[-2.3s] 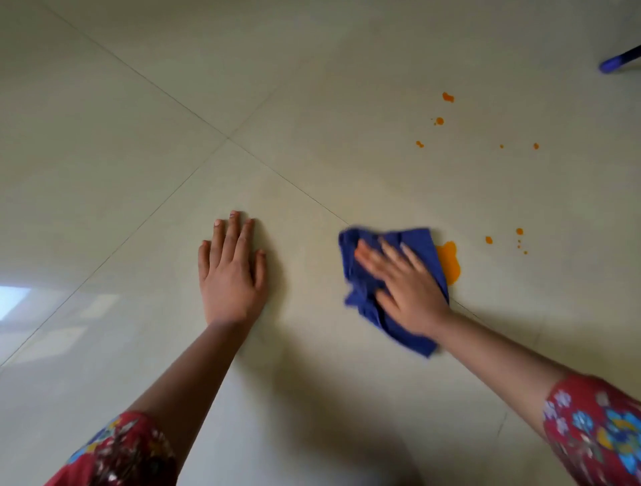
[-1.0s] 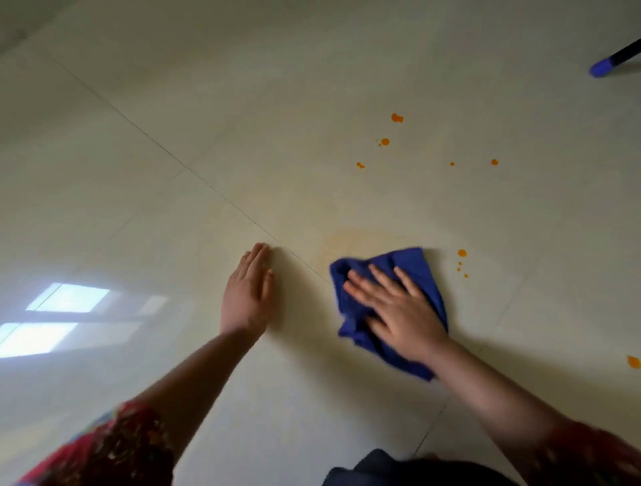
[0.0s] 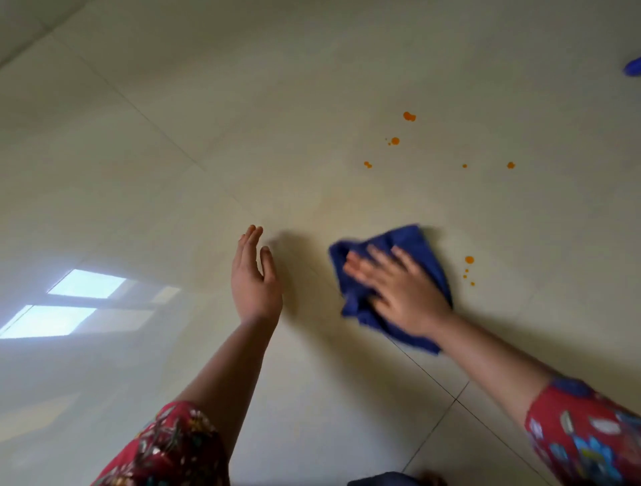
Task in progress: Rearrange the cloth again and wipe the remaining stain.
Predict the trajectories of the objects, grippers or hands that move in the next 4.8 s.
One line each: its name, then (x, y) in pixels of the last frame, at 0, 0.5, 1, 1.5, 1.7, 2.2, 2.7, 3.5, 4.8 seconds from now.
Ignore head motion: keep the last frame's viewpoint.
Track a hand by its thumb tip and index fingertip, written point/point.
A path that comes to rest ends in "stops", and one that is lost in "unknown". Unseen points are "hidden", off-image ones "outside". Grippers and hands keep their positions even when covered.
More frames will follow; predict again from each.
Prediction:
blue cloth: (393, 286) (404, 212) (413, 199) (450, 180) (379, 181) (397, 208) (433, 229) (514, 262) (560, 437)
left hand: (261, 249)/(260, 229) (317, 221)/(313, 199) (336, 219)/(325, 191) (334, 220)/(324, 192) (334, 219)/(325, 193) (336, 221)/(326, 193) (334, 219)/(324, 193) (334, 218)/(326, 191) (464, 302)/(477, 267)
right hand: (368, 296)/(350, 263) (375, 208)/(374, 178) (385, 188)/(397, 161) (423, 167)/(446, 148) (351, 181)/(351, 153) (371, 205)/(375, 177) (403, 220)/(423, 191) (490, 241)/(515, 224) (526, 413)/(545, 373)

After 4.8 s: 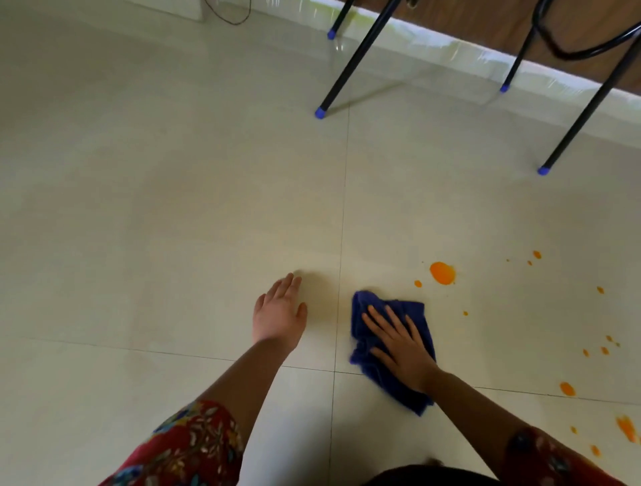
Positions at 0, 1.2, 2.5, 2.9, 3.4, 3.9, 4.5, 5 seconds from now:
blue cloth: (394, 345) (500, 409) (494, 344) (479, 335) (483, 317) (469, 299) (475, 290) (486, 317)
left hand: (302, 300)/(296, 270) (408, 366)/(412, 346) (406, 287)/(409, 279) (411, 282)/(413, 268) (376, 257)/(373, 236) (370, 251)/(368, 232) (365, 247)/(360, 228) (386, 262)/(388, 244)
right hand: (373, 345)/(368, 312) (478, 406)/(469, 370) (489, 322)/(472, 304) (449, 327)/(460, 301) (461, 307)/(461, 286) (443, 290)/(441, 270) (451, 282)/(450, 262) (459, 310)/(455, 289)

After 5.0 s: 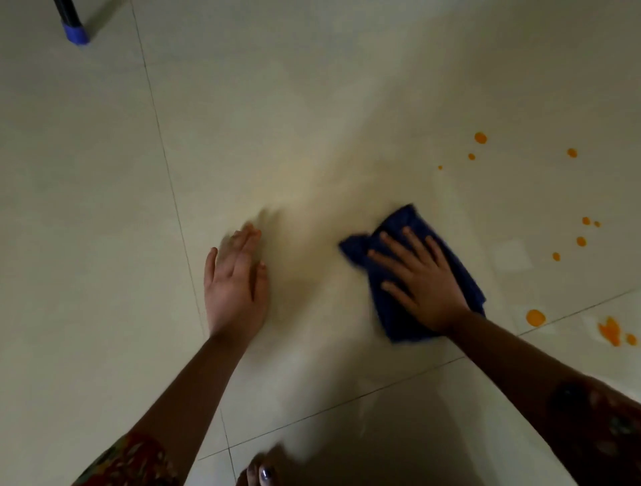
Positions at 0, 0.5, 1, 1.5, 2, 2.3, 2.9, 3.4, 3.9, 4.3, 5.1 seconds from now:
blue cloth: (418, 277) (455, 266) (380, 224) (400, 214) (376, 205) (364, 148) (378, 208) (413, 264) (468, 330) (490, 388) (525, 325)
left hand: (256, 264)/(255, 231) (313, 260)/(310, 224) (312, 257)/(309, 226) (311, 260)/(309, 226) (302, 245)/(301, 219) (209, 246)/(204, 220) (204, 285)/(199, 254) (294, 285)/(290, 257) (392, 299)/(395, 263) (442, 287)/(426, 255) (447, 298)/(432, 264)
right hand: (382, 280)/(372, 247) (429, 253)/(426, 225) (355, 216)/(356, 187) (378, 202)/(386, 176) (350, 205)/(339, 179) (333, 137)/(342, 113) (348, 199)/(352, 172) (387, 254)/(398, 222) (453, 353)/(431, 302) (477, 410)/(457, 375) (511, 328)/(505, 291)

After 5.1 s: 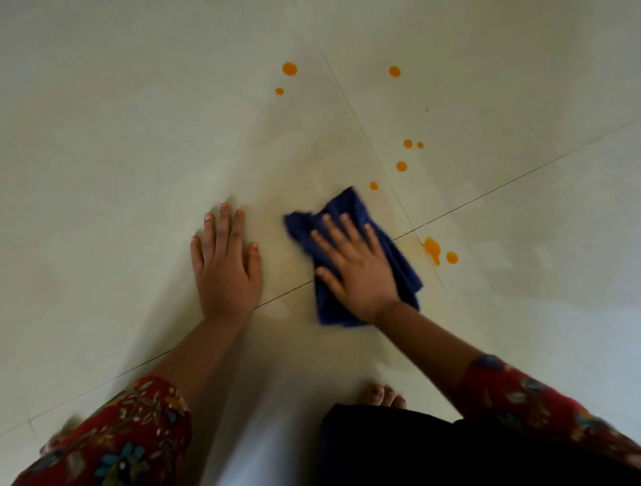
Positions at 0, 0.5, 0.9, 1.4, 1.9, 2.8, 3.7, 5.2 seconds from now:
blue cloth: (355, 261) (370, 249) (423, 260) (480, 245) (387, 256) (462, 272) (357, 331) (365, 249)
left hand: (250, 245)/(236, 213) (274, 248)/(276, 220) (309, 251)/(305, 214) (309, 250)/(306, 214) (374, 238)/(358, 244) (409, 236)/(396, 221) (226, 210)/(213, 176) (282, 173)/(275, 149)
right hand: (320, 265)/(318, 229) (338, 252)/(337, 219) (393, 256)/(394, 223) (451, 233)/(461, 203) (420, 260)/(434, 251) (495, 231)/(536, 215) (338, 355)/(313, 331) (340, 263)/(324, 233)

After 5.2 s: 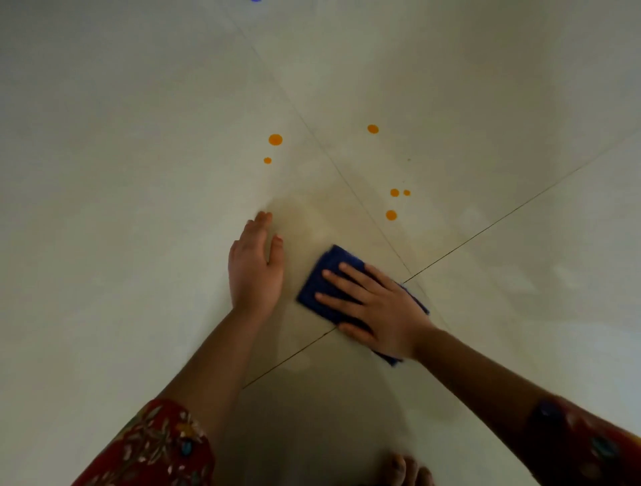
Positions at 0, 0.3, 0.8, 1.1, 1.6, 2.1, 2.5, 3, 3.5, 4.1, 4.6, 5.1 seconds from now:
blue cloth: (364, 304) (442, 210) (430, 174) (441, 200) (392, 184) (355, 174) (351, 146) (325, 120) (268, 142) (302, 165) (288, 79) (345, 88)
left hand: (275, 236)/(267, 213) (291, 207)/(281, 183) (301, 202)/(289, 177) (300, 202)/(288, 178) (300, 202)/(289, 177) (300, 203)/(289, 176) (302, 203)/(290, 177) (226, 183)/(216, 160) (217, 182)/(209, 159) (216, 184)/(208, 159) (215, 183)/(208, 160) (229, 186)/(218, 158)
right hand: (341, 319)/(322, 289) (416, 199)/(427, 172) (407, 168)/(420, 145) (420, 198)/(430, 173) (376, 193)/(372, 167) (337, 183)/(334, 158) (335, 149)/(340, 124) (309, 120)/(313, 97) (258, 155)/(246, 138) (292, 179)/(280, 158) (273, 78)/(275, 59) (329, 86)/(335, 66)

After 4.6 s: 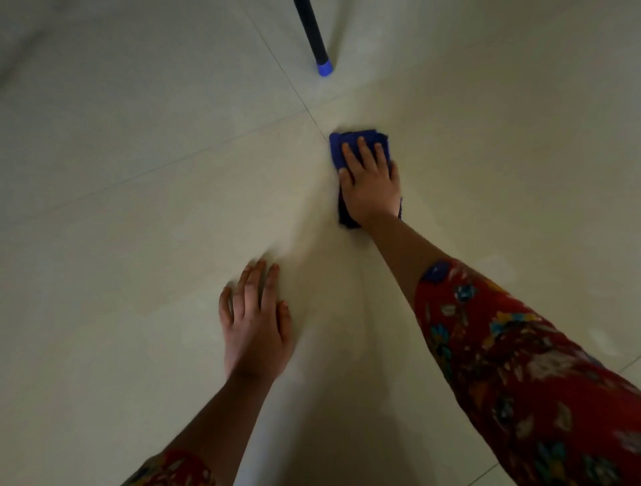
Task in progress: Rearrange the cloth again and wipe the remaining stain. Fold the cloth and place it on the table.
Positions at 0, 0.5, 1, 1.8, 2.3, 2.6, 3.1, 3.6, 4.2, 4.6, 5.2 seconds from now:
blue cloth: (366, 178) (430, 195) (517, 362) (424, 291) (267, 290) (429, 408) (326, 385) (312, 282) (124, 459) (189, 467) outside
left hand: (278, 303)/(268, 269) (295, 308)/(282, 269) (312, 321)/(308, 286) (255, 394)/(224, 327) (253, 384)/(225, 328) (245, 397)/(224, 337) outside/(57, 467) outside/(21, 459) outside outside outside
right hand: (344, 171)/(347, 146) (410, 186)/(416, 161) (499, 348)/(503, 312) (400, 285)/(403, 253) (239, 300)/(230, 268) (401, 394)/(421, 354) (297, 378)/(314, 337) (285, 276)/(301, 244) (96, 484)/(71, 456) (161, 475)/(149, 444) outside

